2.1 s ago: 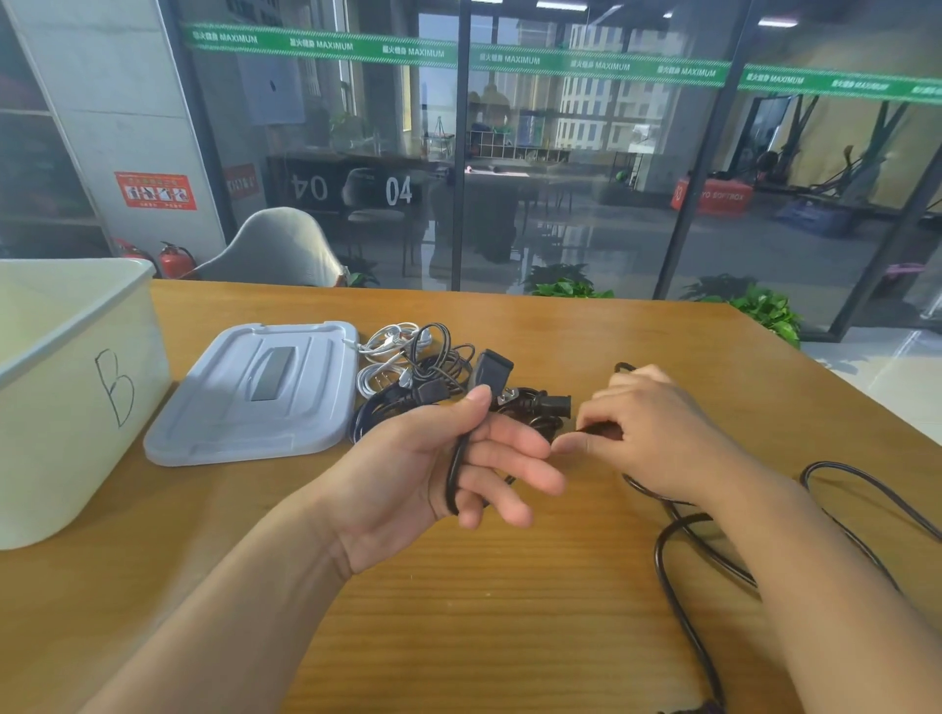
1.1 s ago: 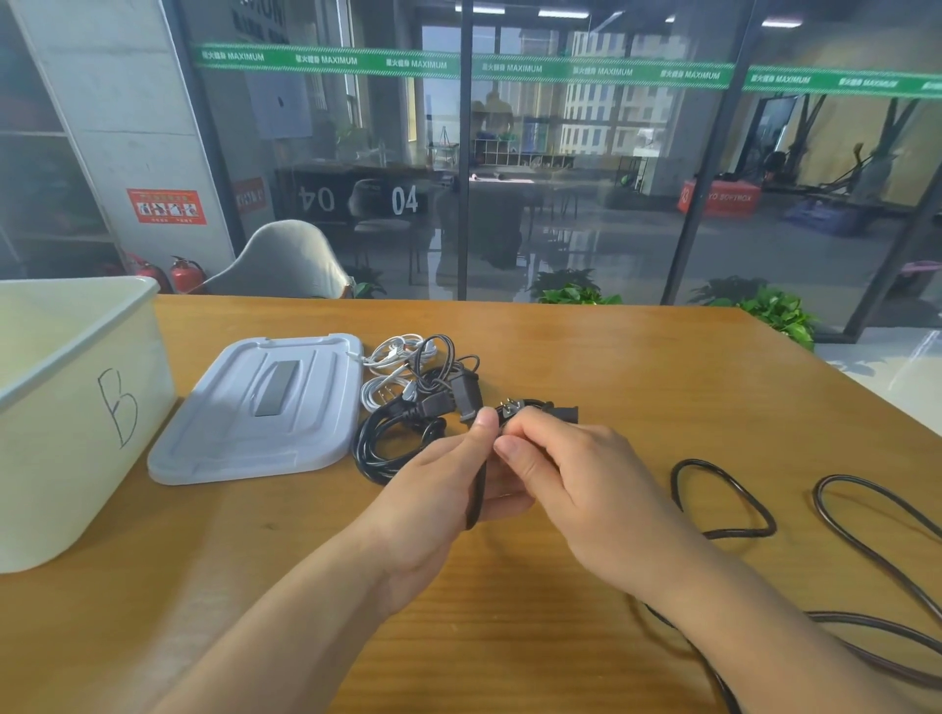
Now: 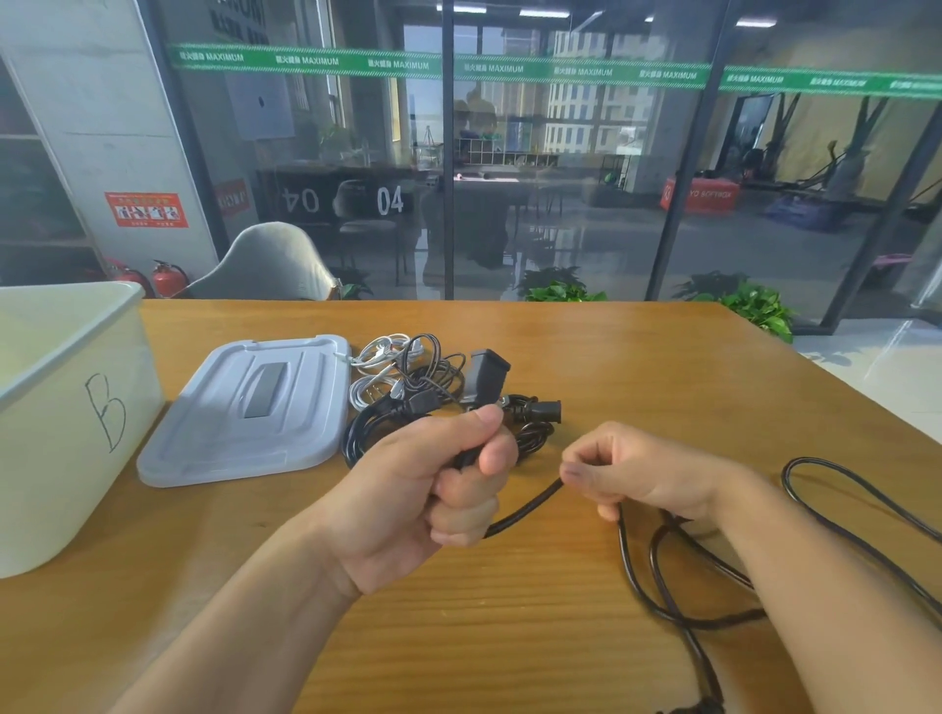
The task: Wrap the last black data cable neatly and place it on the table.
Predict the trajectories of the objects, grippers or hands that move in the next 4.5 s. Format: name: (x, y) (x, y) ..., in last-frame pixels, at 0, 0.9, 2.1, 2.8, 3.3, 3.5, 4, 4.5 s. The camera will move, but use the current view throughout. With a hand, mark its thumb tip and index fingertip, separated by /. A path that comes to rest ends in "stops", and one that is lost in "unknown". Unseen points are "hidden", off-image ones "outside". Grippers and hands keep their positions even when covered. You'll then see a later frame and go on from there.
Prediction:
black power cable: (537, 501) (508, 418) (469, 439) (515, 473) (531, 473) (509, 461) (475, 431) (448, 453)
left hand: (496, 411)/(488, 465) (503, 427)/(535, 483) (460, 419)/(477, 457) (458, 377)/(447, 425) (517, 455)/(499, 498) (503, 448)/(494, 490) (492, 409)/(472, 475) (447, 395)/(463, 434)
right hand: (550, 475)/(604, 489) (539, 390)/(540, 443) (478, 451)/(505, 510) (485, 501)/(546, 535) (571, 412)/(609, 442) (546, 397)/(566, 443) (499, 436)/(514, 482) (450, 493)/(462, 557)

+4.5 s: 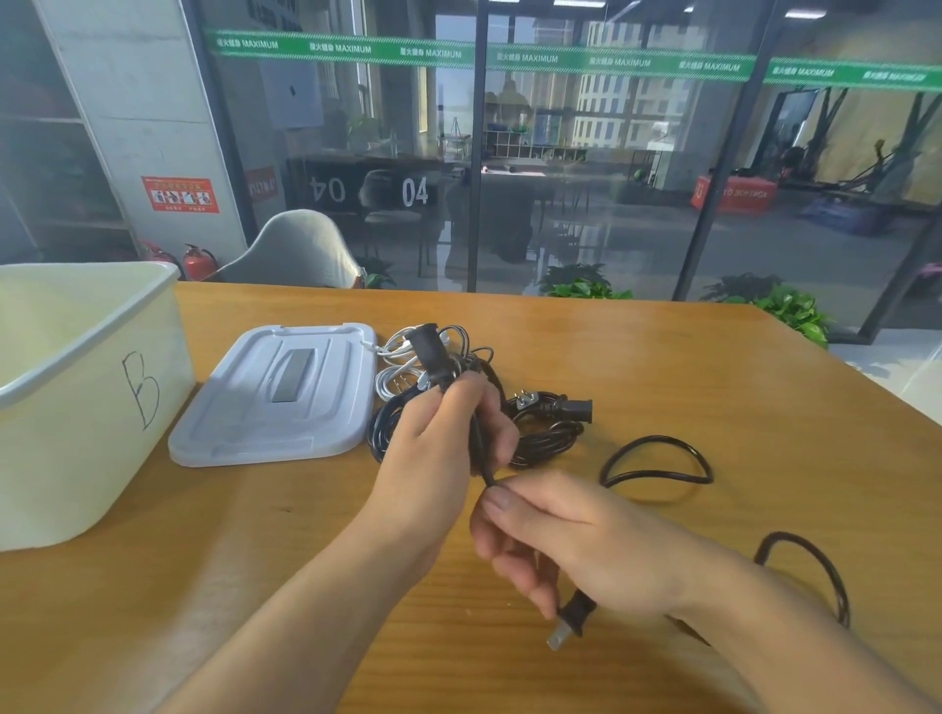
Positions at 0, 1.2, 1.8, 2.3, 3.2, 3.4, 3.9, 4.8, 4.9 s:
black power cable: (481, 449) (562, 475) (509, 450) (462, 448) (551, 481) (541, 472) (495, 467) (574, 471) (572, 477)
left hand: (482, 389)/(498, 430) (569, 474)/(544, 530) (524, 397)/(515, 483) (483, 369)/(500, 413) (563, 465)/(530, 524) (545, 452)/(519, 509) (485, 404)/(497, 455) (547, 399)/(539, 452) (546, 408)/(534, 462)
right hand: (483, 490)/(493, 557) (634, 382)/(664, 423) (529, 451)/(526, 507) (455, 538)/(469, 607) (632, 415)/(650, 438) (628, 373)/(640, 416) (522, 461)/(486, 495) (550, 512)/(612, 541) (598, 468)/(662, 504)

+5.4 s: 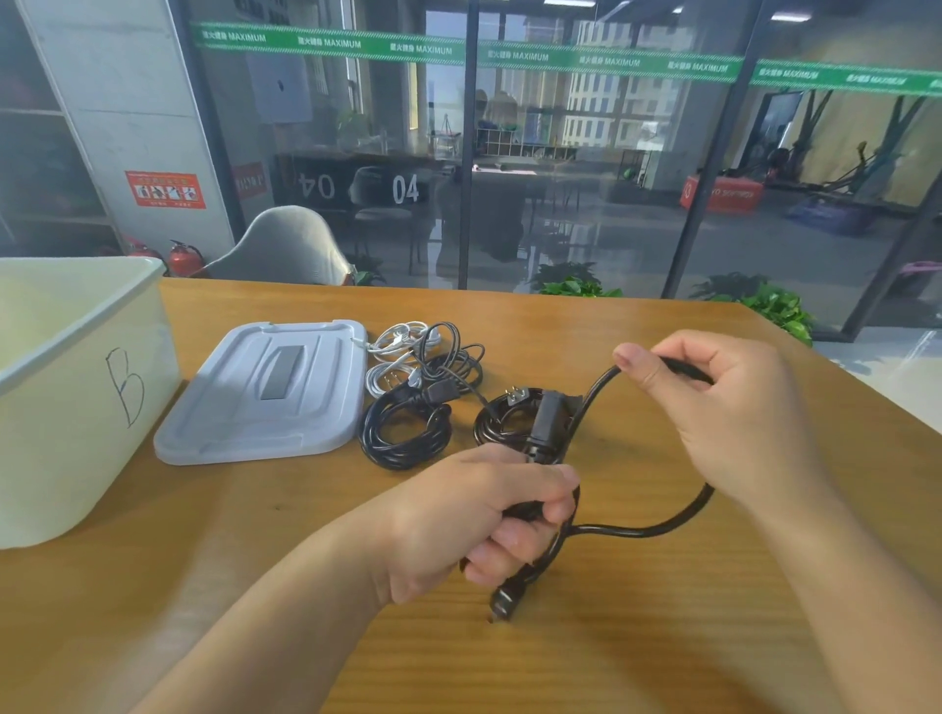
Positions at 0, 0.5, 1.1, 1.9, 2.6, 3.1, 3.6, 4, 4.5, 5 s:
black power cable: (552, 504) (505, 458) (481, 426) (521, 455) (546, 459) (541, 470) (536, 459) (553, 469) (509, 454) (492, 450)
left hand: (575, 481)/(549, 518) (525, 414)/(521, 457) (487, 360)/(509, 408) (506, 398)/(507, 454) (531, 438)/(517, 488) (546, 439)/(527, 500) (512, 374)/(516, 441) (551, 406)/(567, 378) (468, 354)/(502, 354) (452, 353)/(489, 358)
right hand: (626, 344)/(634, 391) (564, 411)/(510, 425) (452, 502)/(454, 604) (611, 421)/(646, 444) (709, 306)/(674, 322) (589, 368)/(570, 384) (581, 370)/(549, 364) (590, 353)/(557, 388) (557, 418)/(538, 419) (508, 448)/(488, 434)

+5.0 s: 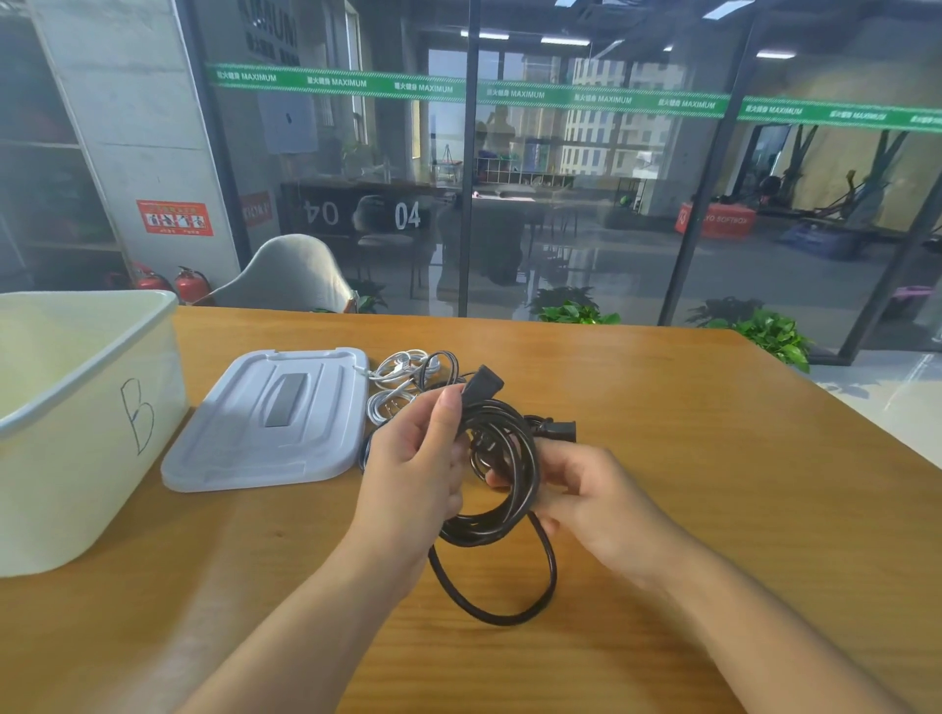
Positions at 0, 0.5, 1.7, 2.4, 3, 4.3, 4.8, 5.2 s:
left hand: (450, 385)/(485, 390) (453, 388)/(486, 400) (447, 397)/(474, 407) (477, 400)/(502, 401) (478, 401)/(504, 398) (466, 406)/(490, 417) (479, 415)/(500, 417) (473, 405)/(496, 409)
right hand: (504, 477)/(485, 463) (539, 484)/(483, 439) (618, 382)/(592, 387) (566, 438)/(543, 426) (528, 456)/(498, 459) (617, 393)/(594, 402) (656, 376)/(627, 371) (599, 403)/(592, 413)

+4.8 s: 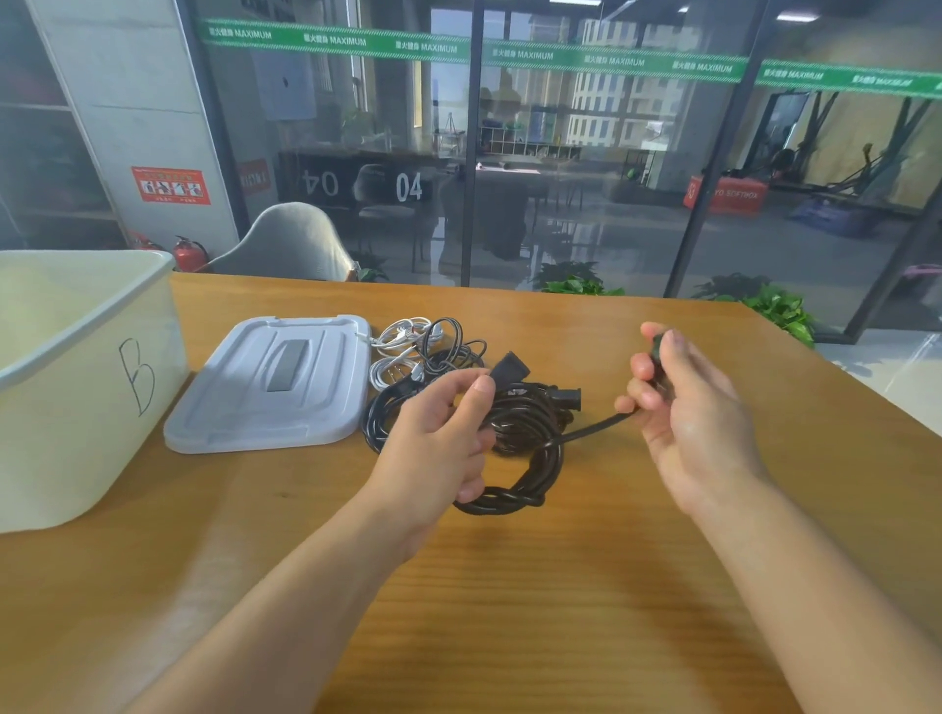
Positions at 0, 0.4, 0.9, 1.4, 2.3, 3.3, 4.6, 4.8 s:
black power cable: (509, 450) (509, 448) (511, 450) (499, 451) (500, 455) (499, 441) (553, 444) (553, 448)
left hand: (485, 377)/(505, 379) (479, 367)/(502, 371) (486, 367)/(508, 369) (468, 361)/(499, 365) (466, 361)/(487, 367) (457, 356)/(481, 361) (503, 403)/(516, 378) (505, 419)/(528, 389)
right hand: (666, 340)/(636, 335) (607, 367)/(599, 378) (553, 411)/(542, 396) (540, 428)/(523, 406) (531, 411)/(507, 402) (496, 420)/(509, 369) (615, 351)/(590, 373) (611, 353)/(584, 372)

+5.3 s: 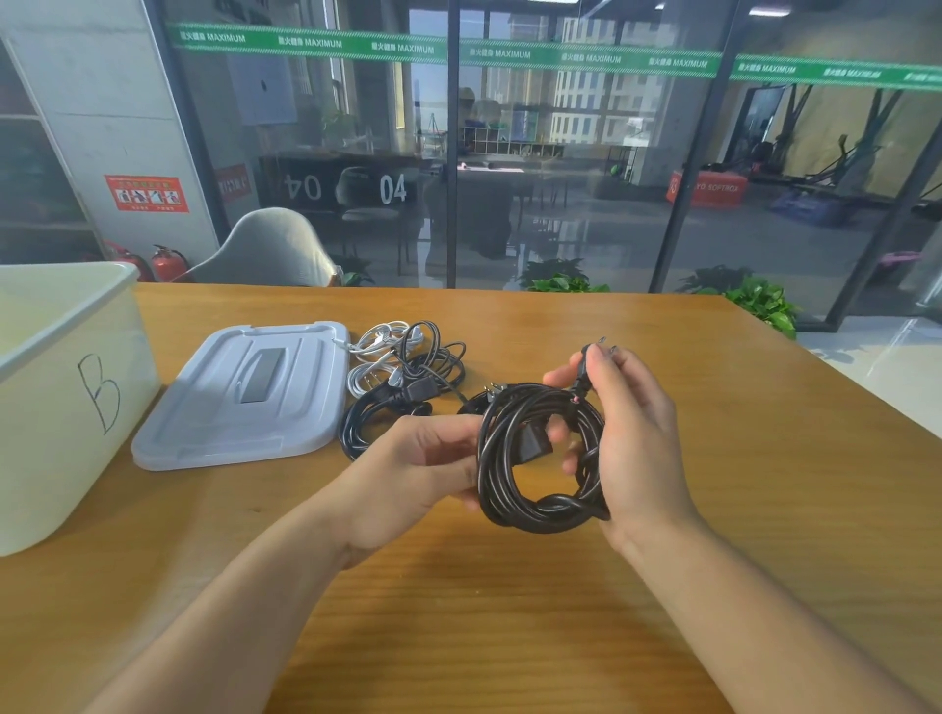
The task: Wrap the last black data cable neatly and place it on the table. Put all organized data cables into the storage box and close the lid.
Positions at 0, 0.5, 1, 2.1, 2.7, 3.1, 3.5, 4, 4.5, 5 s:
black power cable: (539, 456) (534, 457) (510, 474) (497, 482) (492, 507) (492, 507) (492, 507) (492, 507) (492, 507) hidden
cream plastic storage box marked B: (62, 392) (62, 392) (62, 392) (62, 392) (62, 392) (62, 392) (62, 392) (62, 392) (62, 392) outside
left hand: (502, 458)/(530, 446) (523, 470)/(510, 406) (511, 437)/(505, 403) (540, 521)/(491, 403) (500, 447)/(482, 376) (479, 450)/(473, 412) (454, 406)/(436, 377) (57, 362)/(38, 341) outside outside
right hand: (589, 351)/(567, 379) (566, 359)/(552, 374) (535, 374)/(495, 380) (510, 463)/(514, 392) (505, 442)/(511, 373) (499, 441)/(496, 402) (473, 418)/(452, 380) (122, 327)/(103, 295) (27, 363)/outside outside

